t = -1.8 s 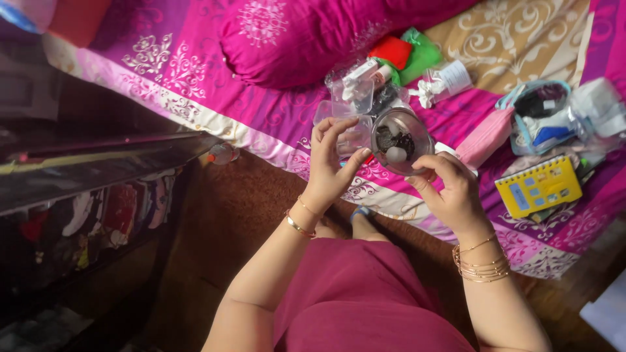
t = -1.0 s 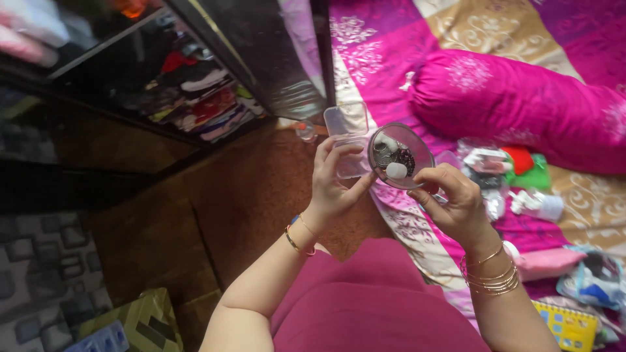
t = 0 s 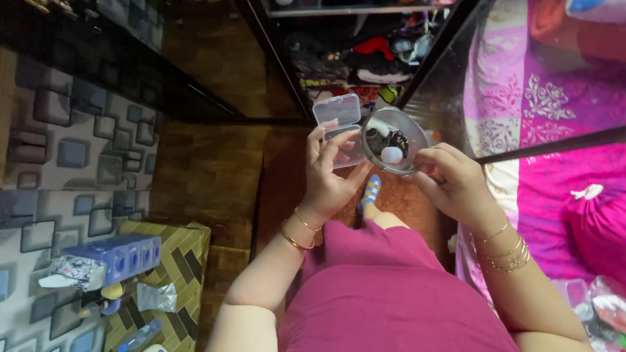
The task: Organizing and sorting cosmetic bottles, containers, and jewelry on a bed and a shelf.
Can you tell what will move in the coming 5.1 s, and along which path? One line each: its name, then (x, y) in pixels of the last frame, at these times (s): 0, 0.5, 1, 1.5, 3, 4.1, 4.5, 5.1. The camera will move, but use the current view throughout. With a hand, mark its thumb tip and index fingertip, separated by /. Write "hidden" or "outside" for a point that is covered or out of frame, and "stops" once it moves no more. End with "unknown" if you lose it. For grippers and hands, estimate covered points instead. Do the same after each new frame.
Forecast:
round clear plastic cup: (394, 141) (355, 16) outside outside outside outside outside outside
small clear hinged box: (340, 129) (306, 21) outside outside outside outside outside outside
black metal wristwatch: (395, 141) (361, 32) outside outside hidden outside stops
crumpled white tissue: (379, 127) (344, 20) outside outside hidden hidden outside outside
small white rounded case: (391, 154) (365, 51) (356, 9) hidden hidden outside stops
left hand: (372, 160)/(354, 133) (340, 46)/(319, 22) (338, 6)/outside outside outside outside (329, 4)/outside (333, 5)/outside
right hand: (414, 171)/(415, 163) (374, 36)/(375, 28) outside outside outside outside outside (344, 16)/outside

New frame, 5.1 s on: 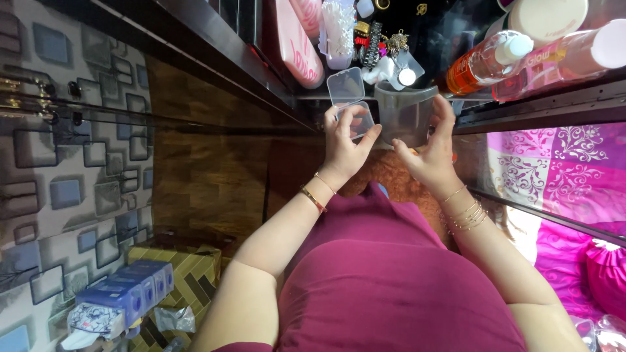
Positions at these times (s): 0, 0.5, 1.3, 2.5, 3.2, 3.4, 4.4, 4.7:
round clear plastic cup: (406, 113) (398, 121) (406, 92) (381, 121) (344, 128) (341, 125) (360, 103) (362, 99)
small clear hinged box: (350, 102) (347, 103) (354, 104) (346, 114) (315, 120) (310, 118) (326, 106) (329, 101)
black metal wristwatch: (373, 43) (373, 43) (373, 43) (373, 43) (373, 43) (373, 34) (397, 38) (409, 37)
left hand: (379, 126)/(364, 112) (374, 129)/(357, 112) (380, 135)/(366, 114) (380, 149)/(362, 119) (354, 159)/(323, 129) (351, 157)/(320, 125) (371, 138)/(340, 103) (373, 135)/(342, 102)
right hand: (393, 141)/(439, 95) (395, 153)/(421, 112) (397, 118)/(426, 110) (351, 151)/(356, 141) (368, 76)/(368, 57) (362, 74)/(354, 48) (401, 49)/(414, 34) (424, 40)/(427, 35)

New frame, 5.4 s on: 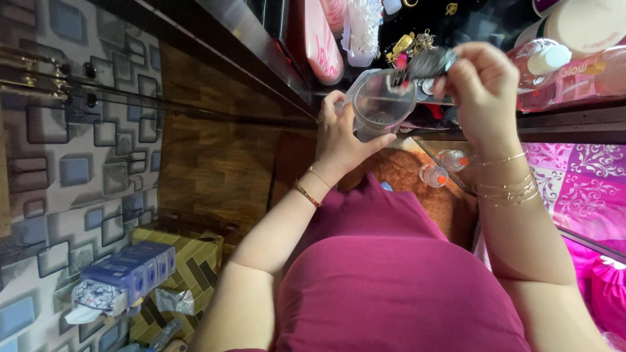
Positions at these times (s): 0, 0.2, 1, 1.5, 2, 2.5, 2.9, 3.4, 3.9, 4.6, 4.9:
round clear plastic cup: (382, 102) (384, 109) (379, 115) (378, 118) (439, 136) (542, 257) outside outside outside outside outside
small clear hinged box: (350, 100) (352, 102) (348, 108) (345, 111) (408, 112) (527, 222) outside outside outside outside outside
black metal wristwatch: (428, 65) (395, 109) (379, 121) (376, 125) (445, 140) (547, 263) outside outside outside outside outside
crumpled white tissue: (405, 78) (405, 78) (405, 78) (412, 73) (500, 123) (600, 280) outside outside outside outside outside
left hand: (391, 138)/(361, 104) (390, 140)/(364, 103) (375, 145)/(355, 106) (375, 147)/(352, 110) (424, 167)/(421, 120) (502, 266)/(541, 236) outside outside outside outside outside
right hand: (452, 67)/(449, 61) (408, 120)/(413, 100) (422, 91)/(421, 72) (412, 81)/(414, 73) (485, 132)/(503, 136) (600, 288)/outside outside outside outside outside outside

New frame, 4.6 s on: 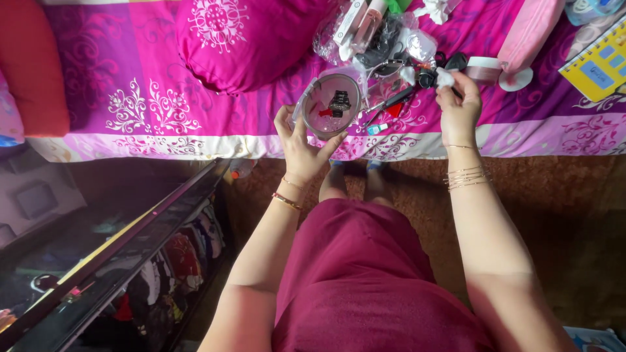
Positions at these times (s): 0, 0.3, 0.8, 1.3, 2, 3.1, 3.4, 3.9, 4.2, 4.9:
round clear plastic cup: (332, 104) (327, 107) (314, 160) (258, 298) outside outside outside outside outside outside
small clear hinged box: (300, 106) (299, 109) (282, 167) (225, 308) outside outside outside outside outside outside
black metal wristwatch: (339, 103) (335, 104) (322, 154) (259, 291) outside outside outside outside outside outside
crumpled white tissue: (445, 78) (414, 79) stops
left hand: (347, 135)/(311, 102) (344, 135)/(308, 106) (335, 187)/(289, 160) (289, 309)/(230, 310) outside outside outside outside outside outside
right hand: (443, 86)/(455, 72) (432, 88)/(438, 75) (362, 145)/(361, 132) (281, 285)/(267, 276) outside outside outside outside outside outside

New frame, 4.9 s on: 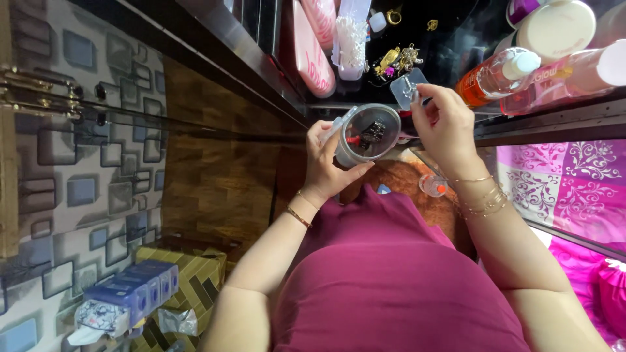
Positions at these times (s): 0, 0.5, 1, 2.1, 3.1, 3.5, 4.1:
round clear plastic cup: (370, 134) (402, 126) (481, 152) outside outside outside outside
small clear hinged box: (337, 129) (364, 114) (451, 122) outside outside outside outside
black metal wristwatch: (372, 134) (407, 128) (488, 159) outside outside outside outside
small round silver disc: (415, 97) (441, 93) (515, 142) outside outside outside outside
left hand: (373, 166)/(348, 129) (402, 164)/(380, 112) (460, 186)/(470, 128) outside outside outside outside
right hand: (413, 102)/(418, 86) (445, 103)/(450, 85) (540, 154)/(560, 138) outside outside outside outside

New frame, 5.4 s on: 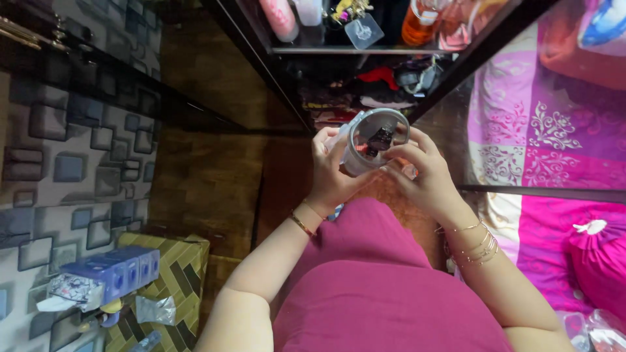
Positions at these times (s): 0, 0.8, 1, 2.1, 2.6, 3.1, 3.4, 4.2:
round clear plastic cup: (378, 138) (326, 73) (326, 71) (328, 46) (328, 25) outside outside outside
small clear hinged box: (341, 136) (300, 76) (298, 73) (302, 45) (305, 34) (319, 14) (317, 12) (321, 23)
black metal wristwatch: (380, 140) (331, 74) (328, 71) (327, 50) (337, 32) outside outside outside
clear square adhesive hook: (364, 31) (364, 31) (364, 31) (353, 38) (343, 69) (356, 37) (365, 30) hidden
left hand: (384, 174)/(356, 134) (341, 99)/(307, 74) (337, 98)/(305, 72) (328, 76)/(309, 45) (335, 65)/(315, 32) (352, 48)/(326, 8) (334, 36)/(323, 9) (331, 43)/(329, 26)
right hand: (379, 168)/(385, 153) (361, 62)/(363, 42) (355, 53)/(354, 27) (352, 0)/outside (331, 34)/(331, 25) (356, 1)/(352, 9) (368, 4)/outside outside

